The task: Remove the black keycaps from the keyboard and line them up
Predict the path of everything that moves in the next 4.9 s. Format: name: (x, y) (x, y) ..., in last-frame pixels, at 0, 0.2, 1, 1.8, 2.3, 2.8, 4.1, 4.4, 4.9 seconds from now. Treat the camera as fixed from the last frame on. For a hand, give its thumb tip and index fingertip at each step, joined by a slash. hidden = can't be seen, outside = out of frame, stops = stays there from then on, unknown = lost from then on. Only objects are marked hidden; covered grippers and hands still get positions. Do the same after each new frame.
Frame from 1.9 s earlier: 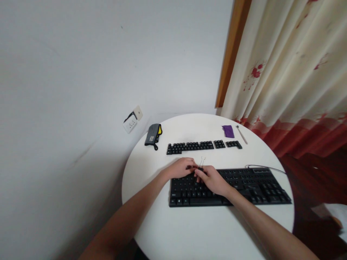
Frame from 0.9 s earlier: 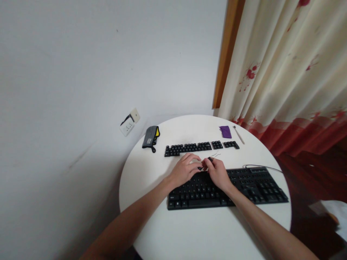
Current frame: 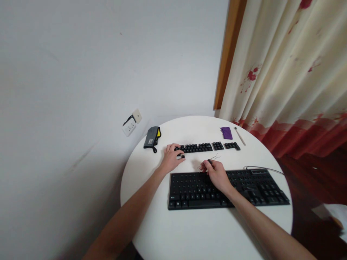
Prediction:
wire keycap puller: (209, 162) (209, 162) (210, 161) (211, 163) (202, 180) (203, 168) (214, 160) stops
black keycap: hidden hidden hidden hidden hidden hidden (202, 162) (188, 155) (189, 156)
left hand: (184, 159)/(184, 155) (184, 158)/(184, 151) (183, 156)/(181, 146) (198, 176)/(199, 173) (197, 174)/(198, 173) (197, 174)/(196, 174) (201, 164)/(202, 161) (189, 158)/(189, 156) (189, 159)/(187, 151)
right hand: (204, 160)/(201, 167) (204, 160)/(201, 167) (204, 160)/(200, 166) (207, 162)/(205, 166) (195, 183)/(196, 187) (199, 168)/(198, 177) (210, 158)/(205, 164) (208, 159)/(205, 169) (208, 159)/(205, 169)

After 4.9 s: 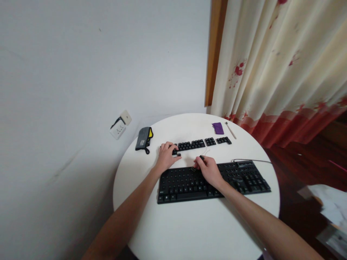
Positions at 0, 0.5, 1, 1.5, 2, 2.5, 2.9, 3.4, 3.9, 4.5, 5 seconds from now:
wire keycap puller: (202, 158) (201, 159) (199, 161) (194, 176) (201, 158) (202, 158) (205, 156) (205, 155) (204, 155) (198, 165) (197, 172)
black keycap: hidden hidden hidden hidden (193, 169) (193, 167) (194, 160) (182, 153) stops
left hand: (180, 157)/(178, 150) (179, 155)/(177, 147) (181, 154)/(181, 148) (188, 167)/(191, 168) (190, 162)/(193, 162) (195, 168)/(198, 166) (194, 161)/(196, 158) (184, 155)/(184, 153) (182, 154)/(182, 145) (192, 167)/(194, 165) (193, 171)/(196, 169)
right hand: (197, 156)/(195, 166) (196, 158)/(194, 167) (195, 160)/(193, 167) (189, 181)/(193, 185) (196, 158)/(195, 167) (197, 157)/(195, 164) (200, 154)/(197, 162) (200, 153)/(198, 162) (199, 154)/(197, 162) (196, 168)/(195, 173) (196, 176)/(198, 181)

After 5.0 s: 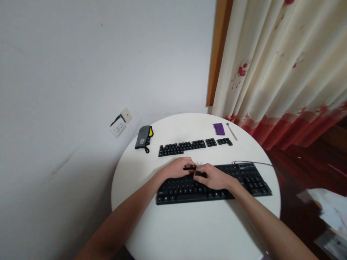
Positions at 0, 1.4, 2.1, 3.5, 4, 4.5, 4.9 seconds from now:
wire keycap puller: (198, 173) (206, 155) (206, 155) (202, 170) (201, 167) (206, 156) (206, 156)
black keycap: hidden (197, 161) (185, 152) stops
left hand: (194, 171)/(197, 170) (196, 162)/(200, 159) (188, 155)/(187, 153) (195, 171)/(198, 168) (195, 171)/(197, 168) (199, 165)/(200, 161) (199, 165)/(202, 164)
right hand: (196, 177)/(198, 182) (201, 154)/(200, 161) (202, 155)/(198, 161) (201, 176)/(201, 181) (200, 172)/(202, 179) (202, 157)/(200, 161) (202, 156)/(202, 164)

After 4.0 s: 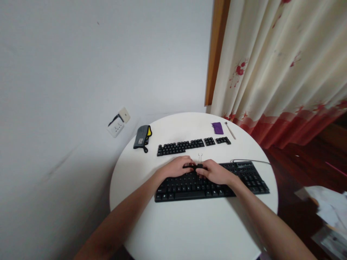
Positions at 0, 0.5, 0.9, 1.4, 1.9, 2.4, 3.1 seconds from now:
wire keycap puller: (200, 166) (204, 155) (204, 155) (208, 152) stops
black keycap: hidden (196, 162) (197, 163) (190, 147) (188, 153) (187, 150) (188, 149)
left hand: (193, 170)/(196, 167) (197, 164)/(198, 160) (197, 164)/(200, 163) (191, 150)/(191, 147) (190, 155)/(190, 151) (188, 152)/(187, 142) (190, 155)/(189, 158)
right hand: (198, 171)/(200, 178) (200, 156)/(198, 160) (200, 155)/(200, 163) (203, 152)/(200, 159) (202, 152)/(199, 159) (201, 153)/(199, 160) (205, 154)/(201, 156)

